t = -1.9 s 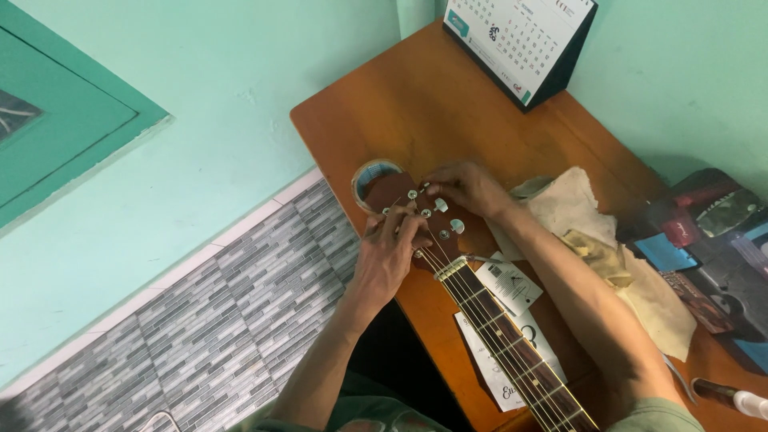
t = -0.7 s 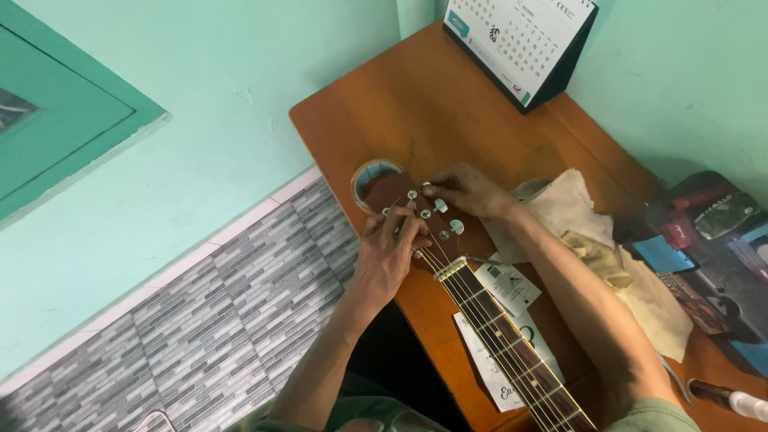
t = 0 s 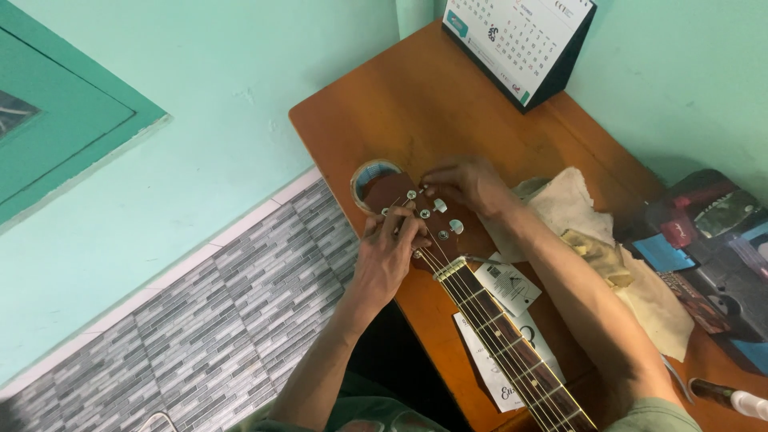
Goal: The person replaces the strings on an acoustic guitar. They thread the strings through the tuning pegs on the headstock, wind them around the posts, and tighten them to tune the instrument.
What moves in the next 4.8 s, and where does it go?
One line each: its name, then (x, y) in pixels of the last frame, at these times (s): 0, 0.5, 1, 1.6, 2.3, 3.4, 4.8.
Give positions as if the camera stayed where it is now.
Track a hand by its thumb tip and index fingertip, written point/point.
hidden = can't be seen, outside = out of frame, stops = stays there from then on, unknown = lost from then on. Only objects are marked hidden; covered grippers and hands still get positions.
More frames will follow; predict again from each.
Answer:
left hand: (428, 231)/(424, 233) (430, 231)/(423, 231) (430, 233)/(424, 232) (393, 244)/(410, 227) (410, 262)/(426, 234) stops
right hand: (422, 189)/(420, 184) (420, 179)/(434, 207) (422, 183)/(429, 193) (430, 183)/(424, 183) (431, 190)/(427, 183) (416, 183)/(432, 211) (422, 184)/(440, 210)

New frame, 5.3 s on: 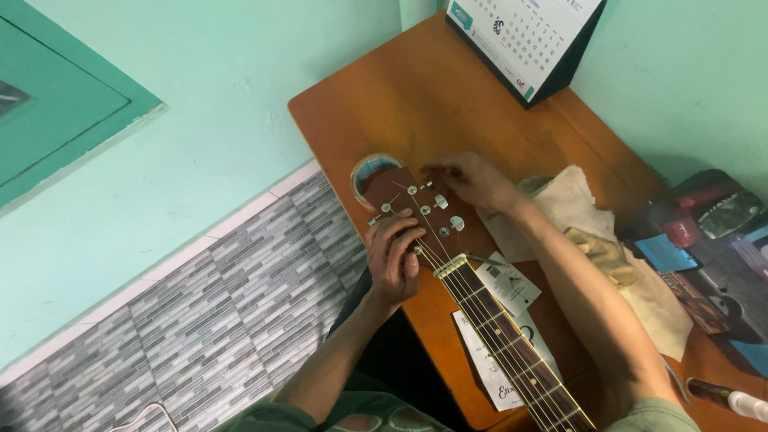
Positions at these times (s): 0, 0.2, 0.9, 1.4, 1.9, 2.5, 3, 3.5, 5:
left hand: (408, 256)/(424, 231) (409, 257)/(424, 231) (409, 256)/(422, 231) (409, 256)/(422, 230) (409, 256)/(424, 230) (409, 258)/(423, 231) (409, 258)/(423, 231) (407, 260)/(439, 235) (502, 346)/(509, 336)
right hand: (434, 180)/(426, 179) (419, 173)/(432, 208) (433, 167)/(446, 197) (429, 188)/(424, 181) (418, 175)/(433, 209) (430, 185)/(420, 179) (417, 189)/(413, 182) (430, 184)/(420, 180) (429, 180)/(424, 177)

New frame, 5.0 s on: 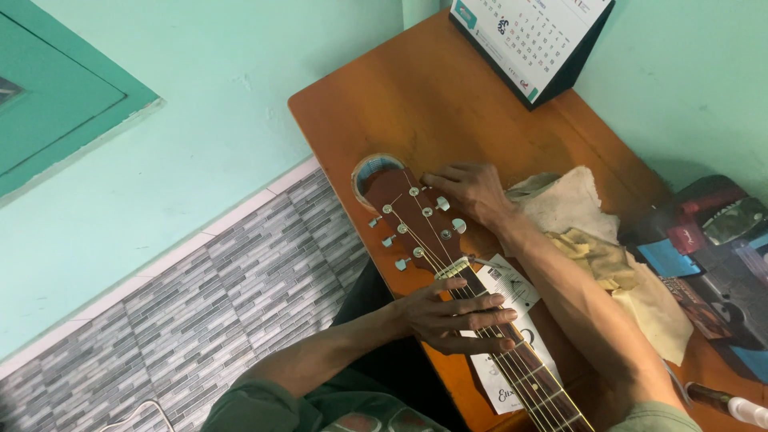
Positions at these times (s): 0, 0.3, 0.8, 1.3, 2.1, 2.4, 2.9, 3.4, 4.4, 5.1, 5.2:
chrome tuning peg: (430, 185) (429, 186) (285, 346) stops
thin steel guitar string: hidden hidden hidden hidden outside outside outside (557, 334) (515, 352) (423, 321) (416, 304)
left hand: (502, 350)/(510, 341) (500, 341)/(509, 334) (494, 342)/(516, 339) (471, 318)/(513, 325) outside outside outside (515, 277)/(496, 278) (423, 344)/(458, 319) (359, 226)/(378, 246) (346, 204)/(372, 230)
right hand: (430, 181)/(426, 177) (432, 181)/(426, 178) (451, 151)/(437, 134) (524, 386)/(532, 396) outside outside outside (608, 410)/(597, 397) (615, 382)/(600, 364) outside/(515, 354) (493, 390)/(486, 321)

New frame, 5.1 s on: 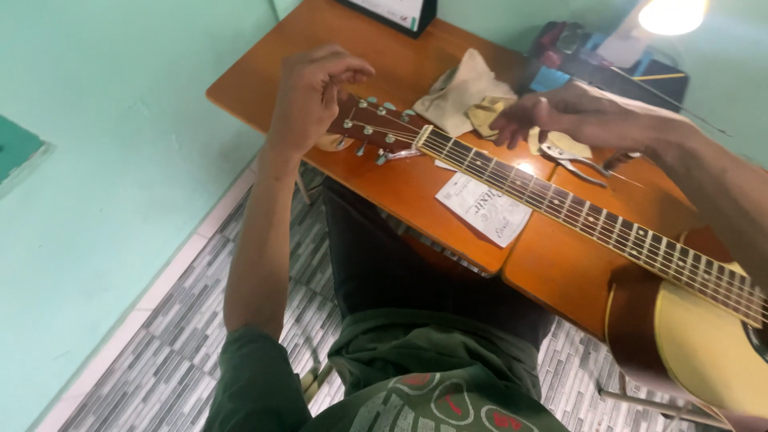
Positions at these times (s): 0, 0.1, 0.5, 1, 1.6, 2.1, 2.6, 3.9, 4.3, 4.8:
thin steel guitar string: (426, 115) (414, 115) (382, 114) (402, 115) (397, 120) (389, 120) (407, 113) (367, 93) (375, 103) (385, 113)
left hand: (350, 64)/(370, 76) (331, 61)/(360, 70) (380, 133)/(397, 137) (414, 161)/(460, 163) (387, 137)/(389, 109) (375, 109)/(373, 108) (379, 113)/(384, 88) (318, 100)/(324, 91) (367, 105)/(370, 113) (381, 102)/(355, 49)
right hand: (541, 112)/(494, 127) (494, 110)/(464, 121) (373, 103)/(363, 90) (390, 96)/(382, 90) (406, 112)/(404, 112) (394, 139)/(394, 141) (424, 110)/(428, 118) (402, 91)/(393, 105) (394, 106)/(393, 107) (391, 120)/(397, 131)

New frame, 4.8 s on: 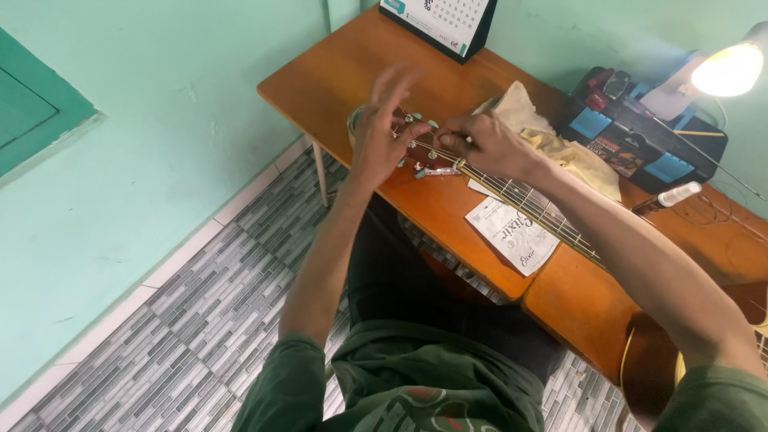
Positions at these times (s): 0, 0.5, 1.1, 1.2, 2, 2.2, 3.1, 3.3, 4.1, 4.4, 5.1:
thin steel guitar string: (434, 133) (436, 137) (445, 128) (445, 130) (433, 119) (436, 120) (497, 144) (497, 144) (445, 124) (422, 122) (403, 105)
left hand: (433, 122)/(418, 71) (423, 138)/(432, 131) (412, 159)/(424, 147) (423, 151)/(426, 146) (430, 128)/(430, 128) (428, 127)/(435, 130) (646, 277)/(657, 245) (682, 294)/(682, 253) (398, 95)/(418, 122) (353, 80)/(368, 98) (303, 47)/(324, 61)
right hand: (439, 140)/(442, 151) (439, 150)/(446, 154) (474, 101)/(473, 109) (471, 109)/(472, 118) (445, 116)/(441, 107) (441, 118)/(421, 97) (431, 111)/(427, 111) (433, 114)/(431, 114) (463, 135)/(457, 131) (454, 138)/(452, 128) (458, 137)/(450, 130)

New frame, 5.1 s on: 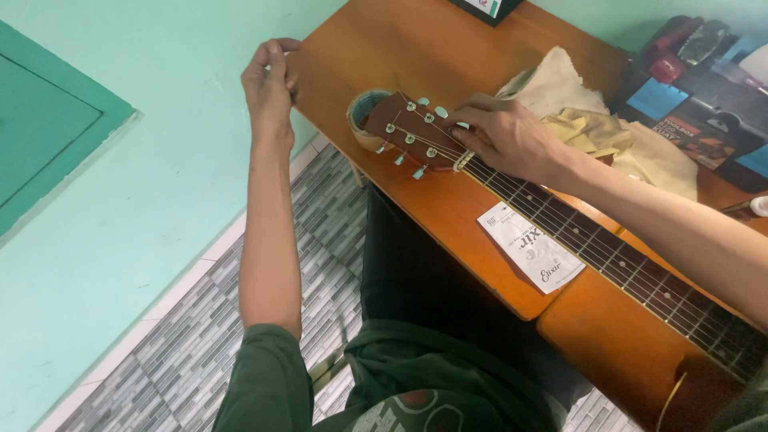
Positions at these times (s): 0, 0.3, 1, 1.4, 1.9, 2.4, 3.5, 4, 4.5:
thin steel guitar string: (390, 96) (412, 107) (430, 115) stops
left hand: (272, 40)/(300, 51) (332, 69)/(355, 85) (432, 114)/(438, 125) (427, 116)/(421, 116) (427, 117)/(423, 116) (413, 119)/(419, 122) (417, 130)/(421, 137) (408, 139)/(428, 136) (398, 131)/(418, 113)
right hand: (457, 131)/(449, 123) (470, 113)/(455, 103) (435, 114)/(435, 111) (436, 110)/(434, 103) (445, 103)/(440, 95) (432, 115)/(434, 105) (437, 127)/(440, 120) (438, 121)/(439, 117) (433, 126)/(434, 121)

